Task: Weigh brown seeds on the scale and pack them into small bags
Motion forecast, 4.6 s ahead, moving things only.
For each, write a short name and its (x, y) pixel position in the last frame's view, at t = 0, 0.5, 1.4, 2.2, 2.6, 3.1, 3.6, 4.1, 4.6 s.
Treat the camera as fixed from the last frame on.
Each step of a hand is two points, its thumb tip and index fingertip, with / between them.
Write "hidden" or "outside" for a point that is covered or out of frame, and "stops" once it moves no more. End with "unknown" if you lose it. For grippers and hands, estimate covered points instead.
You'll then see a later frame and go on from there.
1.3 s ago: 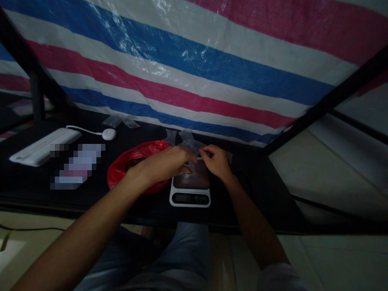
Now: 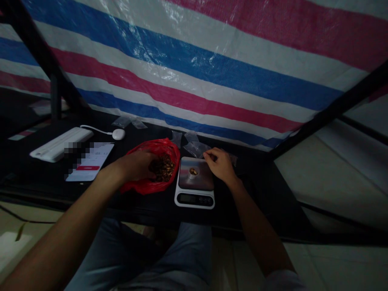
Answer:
left hand: (155, 171)/(159, 165) (163, 163)/(168, 165) (198, 171)/(203, 173) (185, 166)/(192, 161) (167, 169)/(172, 168) (167, 164)/(172, 168) (199, 172)/(204, 172) (197, 172)/(203, 171) (195, 171)/(203, 163)
right hand: (204, 154)/(203, 158) (204, 154)/(203, 159) (205, 154)/(204, 159) (204, 155)/(203, 159) (204, 155)/(203, 160) (204, 155)/(203, 160) (204, 155)/(203, 160) (203, 161)/(200, 163) (206, 171)/(204, 170)

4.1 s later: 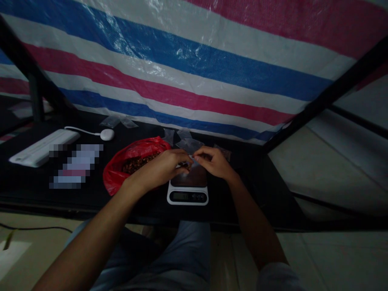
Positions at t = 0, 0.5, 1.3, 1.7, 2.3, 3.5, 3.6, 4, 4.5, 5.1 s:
left hand: (189, 169)/(195, 167) (187, 167)/(195, 159) (177, 171)/(178, 166) (177, 177)/(179, 172) (175, 160)/(178, 157) (171, 165)/(173, 165) (177, 163)/(179, 163) (180, 164)/(185, 164) (179, 166)/(186, 166) (175, 160)/(181, 161)
right hand: (195, 157)/(192, 160) (199, 167)/(197, 166) (188, 165)/(184, 165) (192, 159)/(188, 160) (195, 154)/(192, 157) (195, 154)/(193, 158) (195, 154)/(193, 157) (195, 154)/(193, 158) (200, 149)/(197, 151) (210, 151)/(203, 147)

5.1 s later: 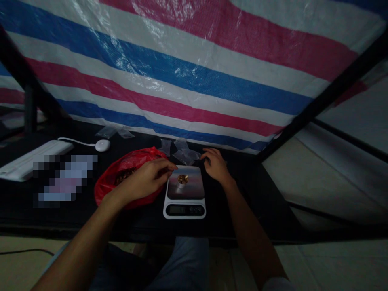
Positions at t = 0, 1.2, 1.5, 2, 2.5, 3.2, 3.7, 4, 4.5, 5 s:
small clear plastic cup: (182, 180) (182, 180) (182, 180) (183, 176) (181, 172) (175, 162) (182, 176) stops
small clear zip bag: (187, 156) (179, 159) (168, 176) (172, 176) (172, 172) (171, 164) (164, 165) (167, 168) (208, 155) hidden
left hand: (172, 172)/(178, 172) (179, 165)/(183, 151) (170, 182)/(178, 171) (177, 183)/(185, 169) (180, 179)/(183, 162) (178, 173)/(179, 152) (163, 151)/(171, 143) (167, 155)/(173, 146) (149, 180)/(157, 171) (151, 180)/(158, 172)
right hand: (206, 161)/(199, 157) (187, 171)/(185, 152) (186, 188)/(186, 176) (183, 183)/(182, 173) (182, 178)/(179, 169) (178, 165)/(176, 156) (185, 183)/(183, 170) (175, 168)/(172, 164) (212, 159)/(209, 159) (195, 156)/(194, 160)

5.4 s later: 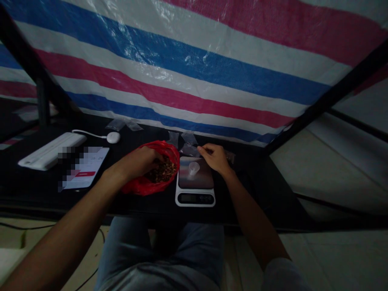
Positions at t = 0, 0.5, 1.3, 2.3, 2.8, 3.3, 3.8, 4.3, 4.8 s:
left hand: (156, 165)/(165, 165) (176, 163)/(183, 165) (198, 168)/(207, 168) (197, 158)/(204, 160) (156, 218)/(167, 215) (170, 196)/(178, 202) (195, 160)/(200, 155) (165, 172)/(173, 164) (165, 170)/(172, 169)
right hand: (198, 147)/(199, 154) (201, 148)/(202, 155) (203, 147)/(204, 154) (198, 182)/(197, 183) (192, 156)/(189, 158) (192, 157)/(191, 159) (198, 156)/(196, 157) (200, 151)/(198, 154) (200, 151)/(199, 156)

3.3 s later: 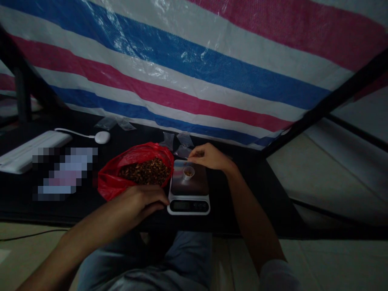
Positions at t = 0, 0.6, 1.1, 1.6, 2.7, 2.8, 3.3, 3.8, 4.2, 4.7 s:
left hand: (161, 204)/(169, 211) (189, 165)/(196, 159) (158, 176)/(166, 168) (158, 173)/(166, 172) (188, 168)/(192, 174) (188, 169)/(193, 175) (192, 170)/(197, 178) (159, 177)/(167, 177) (156, 172)/(163, 177) (189, 166)/(194, 170)
right hand: (187, 161)/(186, 162) (193, 160)/(191, 161) (196, 155)/(194, 158) (196, 154)/(195, 159) stops

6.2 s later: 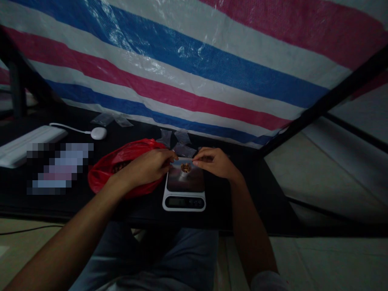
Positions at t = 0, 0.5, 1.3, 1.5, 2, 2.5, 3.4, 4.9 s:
small clear zip bag: (184, 150) (184, 150) (184, 150) (184, 150) (184, 150) (184, 150) (177, 147) (165, 156)
left hand: (170, 164)/(178, 161) (171, 165)/(175, 167) (173, 163)/(179, 163) (181, 163)/(187, 162) (182, 156)/(186, 157) (179, 146)/(184, 148) (166, 142)/(174, 141) (184, 175)/(187, 149)
right hand: (193, 162)/(191, 162) (191, 161)/(187, 161) (191, 161)/(188, 161) (188, 164)/(185, 166) (204, 149)/(202, 144) (193, 151)/(193, 151) (188, 156)/(188, 154) (187, 169)/(184, 160)

